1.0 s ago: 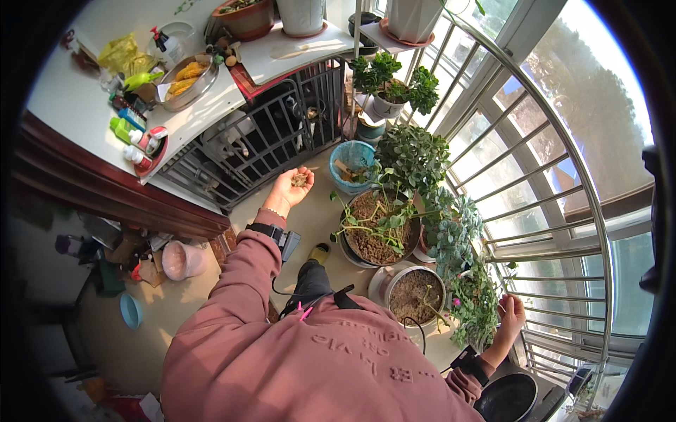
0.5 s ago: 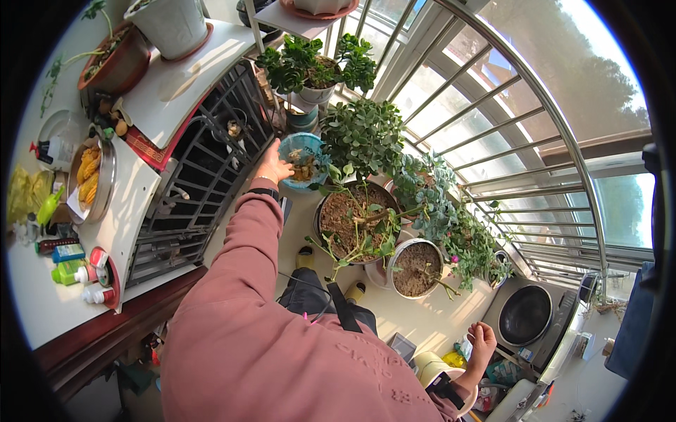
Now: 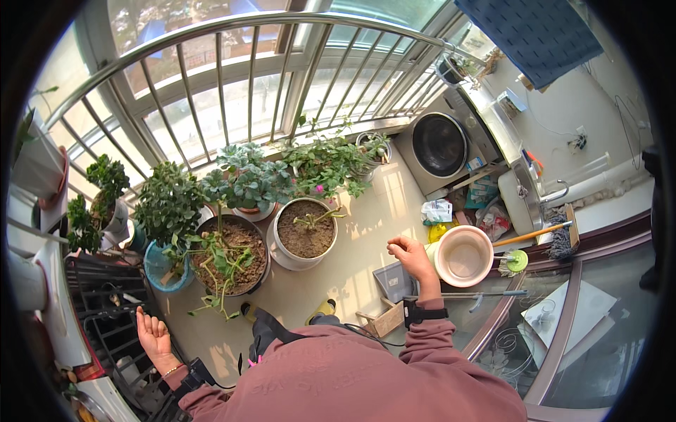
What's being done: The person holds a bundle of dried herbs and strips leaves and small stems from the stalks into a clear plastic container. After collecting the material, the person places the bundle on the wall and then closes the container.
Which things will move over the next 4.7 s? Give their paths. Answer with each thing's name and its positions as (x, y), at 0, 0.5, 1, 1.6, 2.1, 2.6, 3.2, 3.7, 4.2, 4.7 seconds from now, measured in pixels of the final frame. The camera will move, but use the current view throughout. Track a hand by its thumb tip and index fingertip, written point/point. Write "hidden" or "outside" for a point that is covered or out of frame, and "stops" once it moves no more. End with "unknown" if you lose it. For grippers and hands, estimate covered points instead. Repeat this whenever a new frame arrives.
clear plastic drawer container: (493, 119) (493, 119) (493, 119) (493, 119) (493, 119) (504, 127) (509, 124) (511, 119) stops
left hand: (137, 312)/(139, 304) (327, 207)/(335, 225) (439, 146)/(442, 153) (475, 113)/(473, 119) (482, 104)/(472, 105) (483, 107)/(482, 106) (482, 85)/(482, 91) (495, 86)/(493, 86) (502, 86)/(492, 82) (507, 124)/(498, 119)
right hand: (391, 247)/(389, 244) (451, 246)/(448, 243) (484, 239)/(481, 238) (505, 192)/(504, 193) (517, 157)/(513, 164) (509, 160)/(509, 158) (514, 156)/(518, 155) (512, 154)/(514, 154) stops

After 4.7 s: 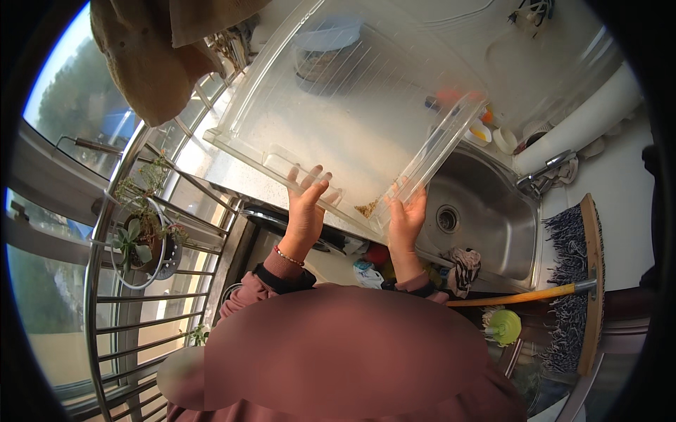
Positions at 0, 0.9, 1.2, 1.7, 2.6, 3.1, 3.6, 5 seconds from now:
clear plastic drawer container: (346, 114) (355, 110) (355, 121) (374, 139) (395, 161) (388, 164) (389, 184) (393, 188)
left hand: (321, 185)/(305, 166) (323, 176)/(318, 170) (304, 178)/(306, 167) (319, 185)/(322, 167) (320, 204)/(326, 176) (308, 197)/(314, 176) (299, 202)/(308, 181) (302, 198)/(318, 169)
right hand: (391, 198)/(413, 178) (444, 166)/(441, 157) (483, 178)/(473, 174) (351, 138)/(342, 115) (332, 125)/(315, 117) (321, 124)/(304, 122) (311, 125)/(305, 126) (356, 128)/(347, 119)

